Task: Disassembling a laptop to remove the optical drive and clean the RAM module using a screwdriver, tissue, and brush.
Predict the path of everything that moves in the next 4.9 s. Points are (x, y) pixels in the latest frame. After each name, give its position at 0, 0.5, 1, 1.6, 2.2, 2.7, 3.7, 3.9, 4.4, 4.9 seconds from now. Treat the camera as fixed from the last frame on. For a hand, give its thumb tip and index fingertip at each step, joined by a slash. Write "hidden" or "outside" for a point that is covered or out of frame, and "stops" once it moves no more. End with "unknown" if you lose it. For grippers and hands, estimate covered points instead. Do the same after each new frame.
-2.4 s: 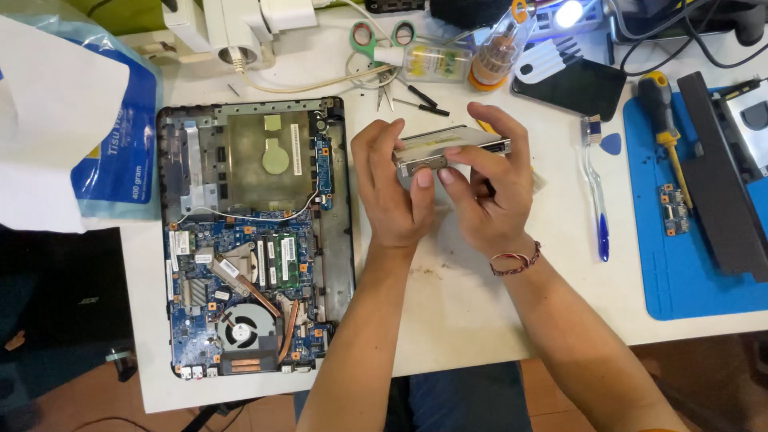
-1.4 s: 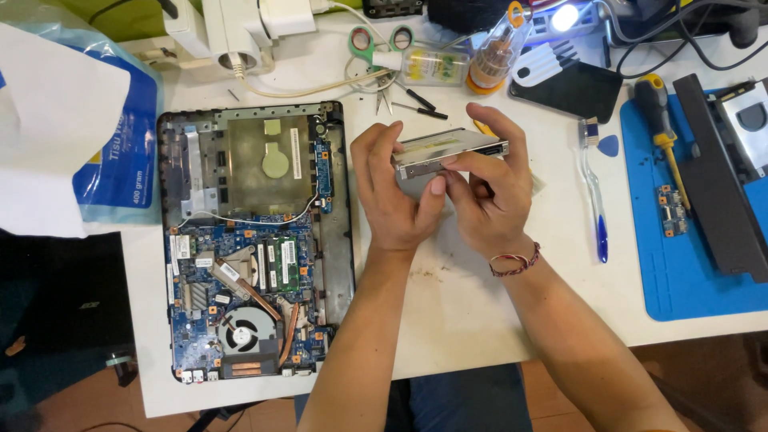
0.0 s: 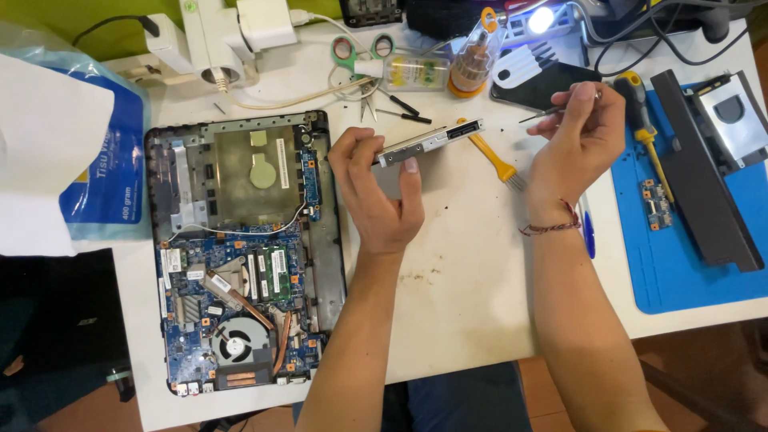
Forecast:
thin metal precision screwdriver: (559, 108) (523, 127) (503, 184) (490, 194) (488, 194) (528, 151) (457, 105) stops
tiny black screw: (445, 208) (445, 208) (445, 208) (445, 208) (445, 207) (454, 175) (401, 141) (402, 140) hidden hidden
left hand: (404, 162)/(382, 140) (403, 161)/(382, 139) (408, 159)/(385, 138) (409, 157)/(385, 138) (408, 156)/(385, 137) (401, 161)/(383, 138) (400, 158)/(376, 130) (401, 156)/(377, 129) (400, 158)/(376, 128) (415, 172)/(370, 122)
right hand: (590, 86)/(572, 91) (564, 91)/(541, 105) (535, 163)/(519, 165) (511, 173)/(491, 186) (507, 174)/(487, 187) (580, 115)/(538, 132) (503, 38)/(472, 81) (502, 43)/(468, 82) (495, 55)/(467, 85) (491, 54)/(468, 88)

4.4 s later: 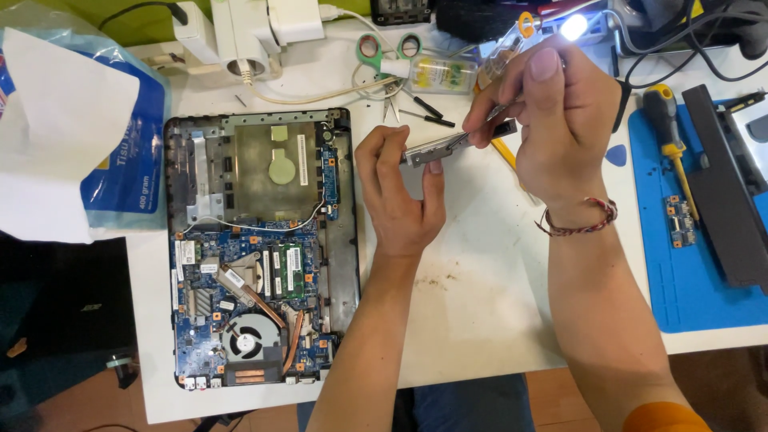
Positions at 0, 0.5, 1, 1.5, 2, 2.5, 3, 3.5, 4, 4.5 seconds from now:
left hand: (427, 162)/(405, 130) (444, 177)/(399, 124) (430, 172)/(408, 139) (432, 172)/(409, 140) (430, 169)/(409, 139) (430, 163)/(407, 134) (421, 169)/(410, 135) (433, 165)/(409, 134) (434, 167)/(410, 133) (428, 167)/(410, 133)
right hand: (547, 62)/(506, 91) (540, 60)/(507, 94) (535, 59)/(504, 98) (539, 58)/(509, 99) (536, 74)/(503, 102) (555, 57)/(516, 90) (555, 50)/(514, 85) (559, 55)/(517, 92) (546, 73)/(510, 101) (544, 80)/(507, 104)

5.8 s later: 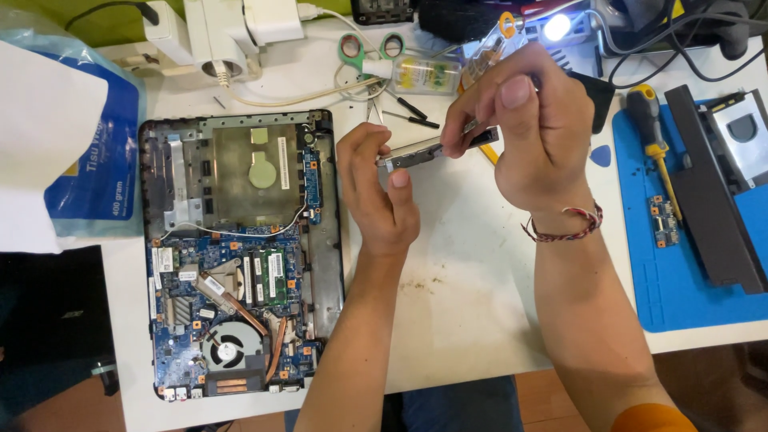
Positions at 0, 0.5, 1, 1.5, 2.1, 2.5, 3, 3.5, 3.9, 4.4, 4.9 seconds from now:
thin metal precision screwdriver: (478, 124) (484, 126) (480, 128) (479, 126) (471, 114) (462, 109) (443, 117) (448, 119) (438, 122) (440, 108) (445, 105)
right hand: (516, 84)/(484, 106) (508, 100)/(482, 112) (502, 110)/(478, 117) (499, 99)/(478, 110) (428, 124)/(468, 69) (439, 112)/(455, 75) (426, 123)/(433, 93) (432, 123)/(438, 92) (419, 130)/(430, 95) (421, 123)/(441, 69) (431, 104)/(442, 73)

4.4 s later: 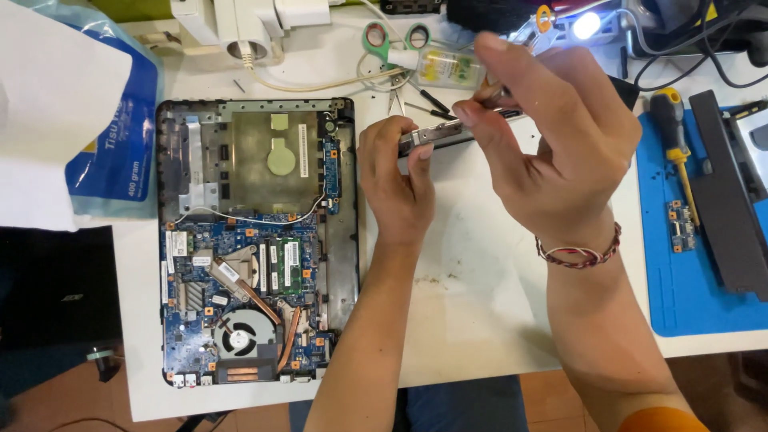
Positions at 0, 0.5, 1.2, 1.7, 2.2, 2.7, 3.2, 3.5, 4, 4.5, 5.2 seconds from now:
thin metal precision screwdriver: (486, 96) (492, 93) (491, 106) (484, 105) (590, 59) (585, 122) (584, 117) (584, 116) (617, 89) (538, 76) (487, 87)
tiny black screw: hidden hidden hidden hidden hidden (540, 137) (540, 137) (541, 136) (552, 117) (460, 128) (422, 135)
right hand: (464, 110)/(492, 55) (477, 92)/(493, 60) (474, 105)/(496, 86) (485, 102)/(488, 88) (585, 44)/(609, 49) (584, 118)/(612, 116) (587, 113)/(613, 112) (587, 113)/(613, 112) (636, 63)/(654, 62) (593, 21)/(589, 17) (509, 49)/(512, 43)

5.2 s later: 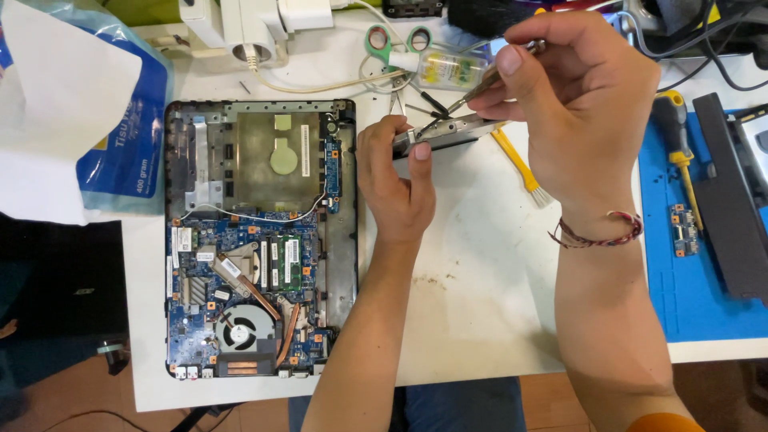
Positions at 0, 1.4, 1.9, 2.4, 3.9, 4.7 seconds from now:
thin metal precision screwdriver: (482, 86) (483, 88) (483, 93) (487, 101) (478, 120) (475, 123)
left hand: (419, 148)/(405, 123) (418, 147)/(405, 122) (431, 156)/(409, 122) (427, 159)/(407, 121) (432, 151)/(410, 122) (434, 158)/(410, 121)
right hand: (503, 49)/(507, 43) (501, 51)/(509, 48) (504, 55)/(512, 52) (505, 60)/(508, 56) (498, 84)/(504, 84) (495, 97)/(499, 96)

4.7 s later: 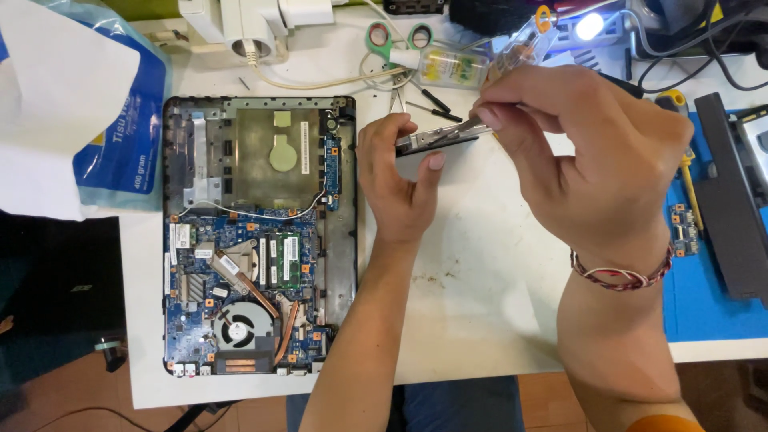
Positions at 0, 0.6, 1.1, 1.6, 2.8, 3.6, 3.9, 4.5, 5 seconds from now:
thin metal precision screwdriver: (475, 120) (469, 118) (454, 123) (445, 103) (423, 117) (436, 111) (433, 110) (443, 91) (441, 103)
right hand: (495, 94)/(499, 93) (484, 97)/(493, 90) (470, 104)/(461, 78) (439, 97)/(446, 50) (440, 116)/(422, 82) (423, 118)/(448, 84) (438, 117)/(434, 73) (426, 98)/(464, 30) (448, 93)/(459, 72)

